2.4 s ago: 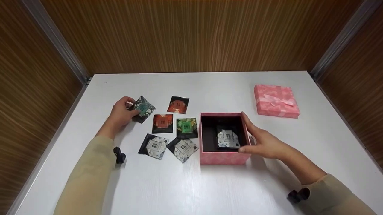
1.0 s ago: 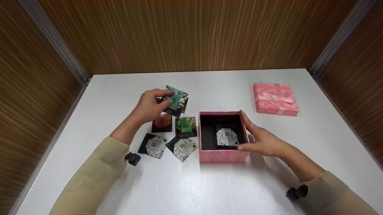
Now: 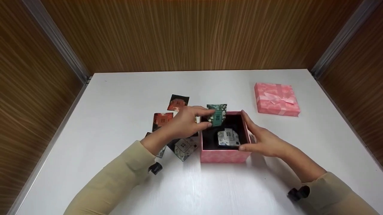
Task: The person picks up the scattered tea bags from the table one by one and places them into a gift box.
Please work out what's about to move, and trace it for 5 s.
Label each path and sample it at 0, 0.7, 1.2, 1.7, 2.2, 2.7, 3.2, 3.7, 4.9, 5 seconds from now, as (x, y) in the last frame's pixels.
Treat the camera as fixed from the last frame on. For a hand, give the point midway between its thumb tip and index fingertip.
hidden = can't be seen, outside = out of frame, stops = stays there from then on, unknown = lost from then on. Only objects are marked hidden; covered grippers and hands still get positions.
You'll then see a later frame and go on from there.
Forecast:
dark teal tea bag: (216, 116) (229, 124) (230, 128) (229, 130) (228, 131) stops
left hand: (217, 116) (229, 125) (232, 128) (231, 130) (227, 136) (231, 133) (222, 108) (171, 100) (162, 117) (162, 118)

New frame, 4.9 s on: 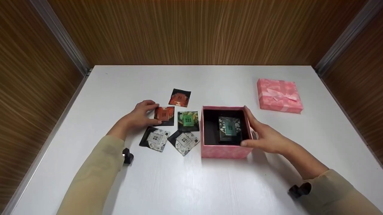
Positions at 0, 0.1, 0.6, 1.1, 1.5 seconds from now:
red and black tea bag: (165, 116) (165, 116) (163, 113) (164, 112) (161, 107)
left hand: (163, 111) (163, 112) (163, 110) (161, 109) (160, 99)

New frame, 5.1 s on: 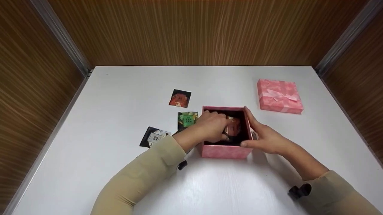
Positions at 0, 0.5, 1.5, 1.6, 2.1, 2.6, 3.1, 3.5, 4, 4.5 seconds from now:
white tea bag: (153, 137) (153, 137) (153, 137) (153, 137) (156, 139) (154, 134) (151, 130) (153, 126) (160, 116) (173, 103)
left hand: (232, 132) (233, 122) (168, 125) (166, 128) (163, 133) (162, 128) (161, 123) (161, 116) (162, 111) (172, 103)

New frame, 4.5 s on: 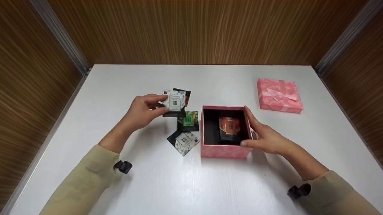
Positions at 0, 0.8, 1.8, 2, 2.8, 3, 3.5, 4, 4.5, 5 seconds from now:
white tea bag: (174, 103) (212, 104) (231, 120) (231, 121) (232, 124) stops
left hand: (172, 102) (208, 102) (230, 119) (231, 120) (227, 130) (227, 132) (227, 132) (231, 116) (195, 84) (182, 87)

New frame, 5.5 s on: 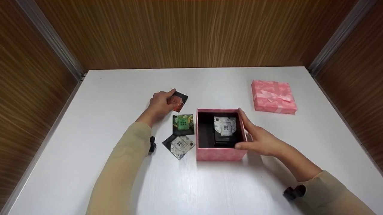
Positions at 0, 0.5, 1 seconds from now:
red and black tea bag: (177, 102) (168, 103) (165, 95)
left hand: (179, 96) (173, 101) (170, 91)

